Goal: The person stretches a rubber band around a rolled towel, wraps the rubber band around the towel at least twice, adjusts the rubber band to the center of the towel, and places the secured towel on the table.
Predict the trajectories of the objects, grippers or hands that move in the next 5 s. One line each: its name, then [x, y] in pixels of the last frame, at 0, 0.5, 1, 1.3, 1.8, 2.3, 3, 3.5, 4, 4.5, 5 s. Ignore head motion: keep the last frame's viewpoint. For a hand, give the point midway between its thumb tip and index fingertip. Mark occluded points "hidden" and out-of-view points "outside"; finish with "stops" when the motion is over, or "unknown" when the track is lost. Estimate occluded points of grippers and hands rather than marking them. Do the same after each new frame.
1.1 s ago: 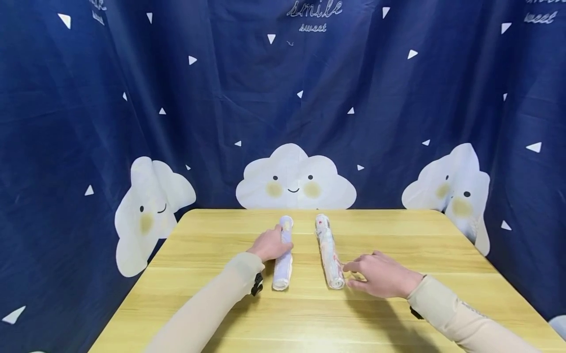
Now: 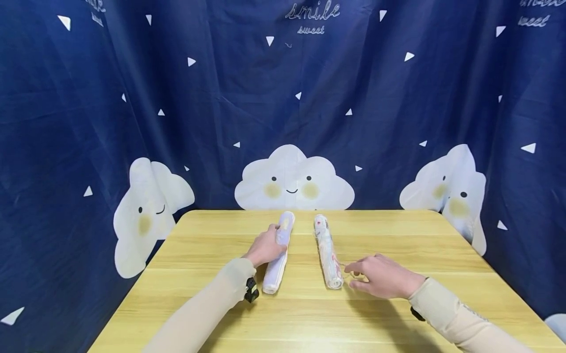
lavender rolled towel: [279, 253] [281, 248] [284, 248] [283, 249] [284, 254] [287, 260] [287, 264] stops
thin yellow rubber band: hidden [353, 274] [353, 274] [353, 274] [353, 274] [353, 274] [355, 270] [355, 270] [357, 267] [356, 266] [351, 261]
left hand: [280, 236] [282, 232] [286, 237] [290, 243] [293, 247] [296, 253] [297, 258] stops
right hand: [346, 280] [347, 277] [349, 277] [350, 276] [351, 278] [356, 274] [361, 279] [361, 278] [359, 267] [357, 258] [352, 256]

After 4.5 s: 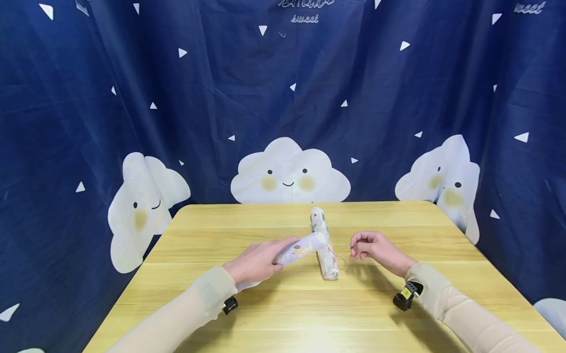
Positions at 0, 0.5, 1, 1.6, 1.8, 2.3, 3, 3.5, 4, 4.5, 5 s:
lavender rolled towel: [282, 258] [282, 259] [283, 259] [285, 261] [286, 262] [290, 264] [293, 266] [293, 268] stops
thin yellow rubber band: [351, 258] [346, 254] [338, 254] [337, 250] [336, 246] [328, 246] [323, 250] [319, 250] [315, 252] [318, 246] [317, 243]
left hand: [290, 253] [291, 254] [292, 255] [294, 257] [296, 258] [301, 259] [309, 257] [308, 255] [312, 257] [313, 249] [310, 241]
right hand: [352, 250] [347, 248] [338, 253] [335, 244] [333, 243] [322, 244] [316, 250] [313, 250] [310, 252] [316, 242] [314, 248]

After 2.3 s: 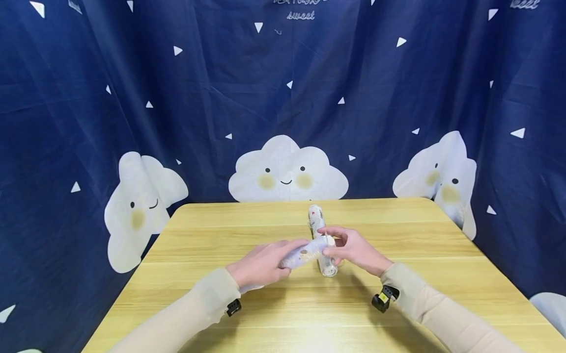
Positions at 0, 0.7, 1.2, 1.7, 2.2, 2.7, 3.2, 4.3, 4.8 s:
lavender rolled towel: [287, 262] [291, 264] [290, 266] stops
thin yellow rubber band: [325, 244] [320, 248] [316, 248] [312, 250] [315, 243] [313, 241] [313, 240] [312, 243] [306, 239]
left hand: [299, 257] [307, 255] [306, 253] [310, 254] [310, 247] [307, 239] [300, 229] [304, 244] [298, 232]
right hand: [319, 242] [314, 248] [311, 248] [308, 249] [314, 240] [312, 246] [307, 261] [312, 239] [308, 240]

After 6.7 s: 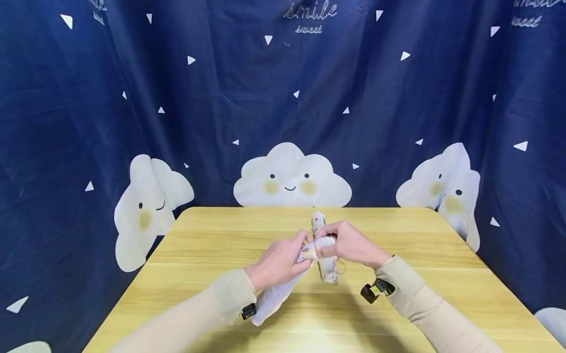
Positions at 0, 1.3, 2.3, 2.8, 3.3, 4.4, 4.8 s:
left hand: [309, 253] [316, 256] [309, 266] [313, 258] [322, 254] [311, 269] [308, 259]
right hand: [317, 252] [322, 243] stops

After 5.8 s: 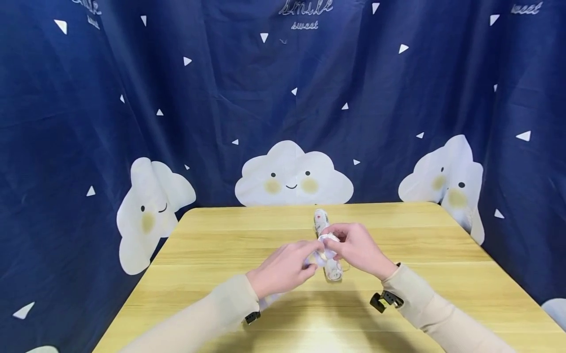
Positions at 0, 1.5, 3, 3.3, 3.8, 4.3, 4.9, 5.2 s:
lavender rolled towel: [296, 273] [300, 276] [304, 278] [303, 284] [304, 283] [302, 278] [304, 283] [305, 286]
left hand: [319, 259] [319, 257] [320, 267] [318, 265] [327, 261] [325, 264] [319, 274] [321, 270]

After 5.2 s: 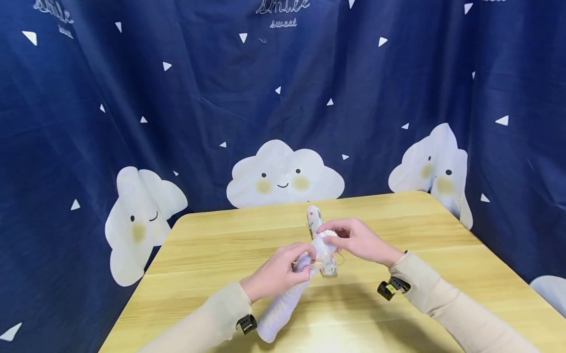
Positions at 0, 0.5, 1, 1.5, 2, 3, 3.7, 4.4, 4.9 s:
lavender rolled towel: [295, 284] [294, 288] [296, 279] [293, 277] [296, 281] [297, 278] [298, 267] stops
thin yellow rubber band: [316, 262] [313, 267] [316, 258] [316, 259] [312, 266] [311, 257] [316, 250] [315, 257] [309, 259]
left hand: [311, 268] [307, 267] [317, 259] [312, 266] [307, 274] [306, 264] [313, 256] [307, 268] [306, 266]
right hand: [320, 239] [319, 254] [321, 242] [320, 245] [321, 244] [320, 238] [320, 232] [321, 233] [324, 227]

